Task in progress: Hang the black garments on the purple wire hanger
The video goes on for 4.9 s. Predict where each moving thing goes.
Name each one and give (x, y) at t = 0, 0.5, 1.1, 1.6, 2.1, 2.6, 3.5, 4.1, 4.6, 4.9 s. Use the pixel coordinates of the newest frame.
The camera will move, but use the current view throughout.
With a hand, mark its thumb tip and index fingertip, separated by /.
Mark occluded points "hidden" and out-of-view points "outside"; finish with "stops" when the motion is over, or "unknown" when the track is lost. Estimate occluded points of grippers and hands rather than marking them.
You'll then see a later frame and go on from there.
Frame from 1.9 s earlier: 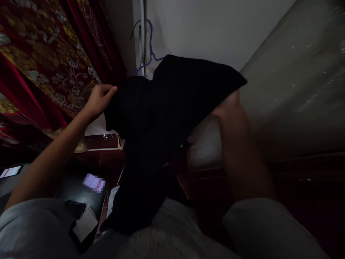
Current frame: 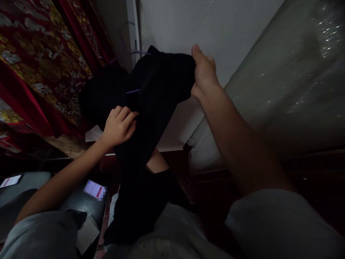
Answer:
black garment: (141, 122) (150, 125) (144, 128) (145, 128) (144, 129) (140, 128) (139, 134) (138, 137) (146, 140) (146, 145)
purple wire hanger: (129, 56) (141, 74) (140, 78) stops
left hand: (134, 122)/(137, 115) (147, 143)/(143, 145) (144, 145)/(134, 135) (141, 147)/(135, 135) (149, 149)/(148, 145) (151, 146)/(152, 147) (95, 76)/(102, 86) (111, 94)/(104, 87) (121, 127)/(121, 137) (124, 137)/(125, 137)
right hand: (195, 44)/(192, 61) (206, 83)/(209, 81) (149, 141)/(151, 145) (144, 145)/(151, 152) (145, 144)/(147, 150) (147, 86)/(148, 100) (148, 108)/(151, 114) (147, 126)/(150, 132) (152, 136)/(154, 142) (181, 128)/(180, 133)

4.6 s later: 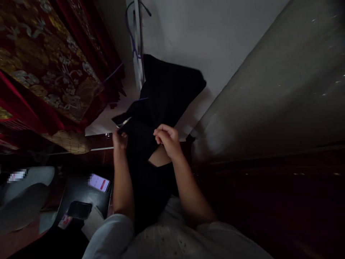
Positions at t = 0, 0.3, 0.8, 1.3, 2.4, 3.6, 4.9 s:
black garment: (147, 133) (147, 139) (147, 146) (149, 143) (149, 145) (146, 139) (155, 123)
purple wire hanger: (135, 59) (135, 59) (135, 59) (135, 59) (135, 59) (149, 55) (134, 43)
left hand: (119, 120)/(120, 131) (123, 131)/(125, 131) (150, 137)/(153, 130) (139, 119)/(156, 126) (145, 132)/(146, 128) (114, 110)/(118, 108) (108, 56)/(103, 75)
right hand: (154, 129)/(155, 135) (186, 119)/(185, 125) (162, 124)/(161, 116) (165, 131)/(148, 129) unknown

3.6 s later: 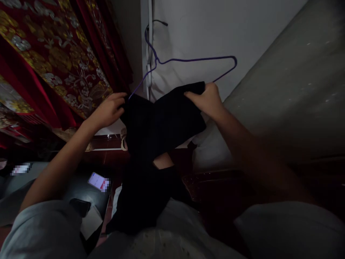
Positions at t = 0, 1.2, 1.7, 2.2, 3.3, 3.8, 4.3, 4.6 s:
black garment: (151, 140) (161, 126) (159, 132) (152, 131) (141, 165) (146, 127) (154, 138) (148, 126)
purple wire hanger: (162, 66) (149, 55) (147, 65) (146, 66) (138, 115) (168, 47) (162, 59) (157, 63)
left hand: (124, 112)/(127, 110) (124, 64)/(117, 79) (132, 70)/(129, 78) (131, 82)/(130, 82) (157, 112)/(158, 97) (128, 107)/(130, 96) (156, 132)/(154, 126) (168, 144)/(163, 147)
right hand: (183, 93)/(191, 96) (251, 8)/(242, 57) (174, 66)/(191, 80) unknown

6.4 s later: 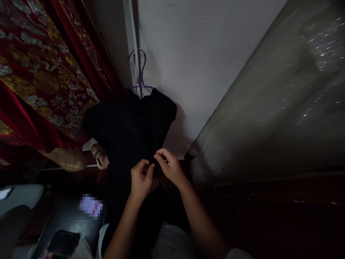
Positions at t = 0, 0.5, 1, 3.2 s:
black garment: (135, 147) (136, 154) (149, 155) (139, 175)
left hand: (154, 165)/(152, 168) (160, 172)/(157, 178) (150, 129)/(154, 119) (132, 141)/(131, 147)
right hand: (154, 155)/(154, 158) (154, 119)/(157, 123) (152, 104)/(156, 107) (137, 160)/(140, 159)

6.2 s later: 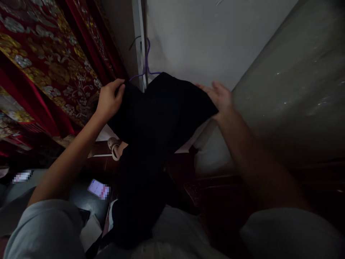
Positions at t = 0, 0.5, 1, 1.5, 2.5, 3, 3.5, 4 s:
black garment: (151, 140) (157, 132) (153, 134) (148, 130) (141, 126) (149, 138) (148, 144) (142, 151)
purple wire hanger: (146, 72) (155, 54) (150, 59) (143, 56) (133, 51) (141, 73) (141, 77) (141, 77)
left hand: (127, 83)/(127, 87) (126, 61)/(137, 67) (128, 82)/(135, 85) unknown
right hand: (207, 80)/(189, 91) (208, 94)/(213, 78) (183, 104)/(186, 96) (151, 172)/(135, 159) (189, 62)/(190, 70) (203, 77)/(201, 83) (197, 87)/(199, 81) (147, 134)/(153, 137)

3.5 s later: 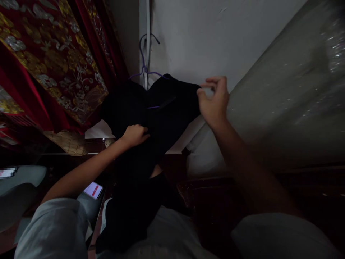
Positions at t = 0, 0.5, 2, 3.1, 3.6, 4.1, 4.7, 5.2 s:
black garment: (146, 144) (140, 150) (142, 141) (141, 149) (138, 155) (138, 162) (148, 158) (140, 163)
left hand: (148, 134)/(144, 134) (148, 134)/(145, 115) (149, 91)/(151, 87) unknown
right hand: (197, 89)/(200, 83) (146, 134)/(151, 136) (154, 85)/(156, 93) (145, 134)/(148, 136) (141, 127)/(139, 123) (147, 145)/(147, 143) (181, 96)/(182, 91) (156, 103)/(159, 109)

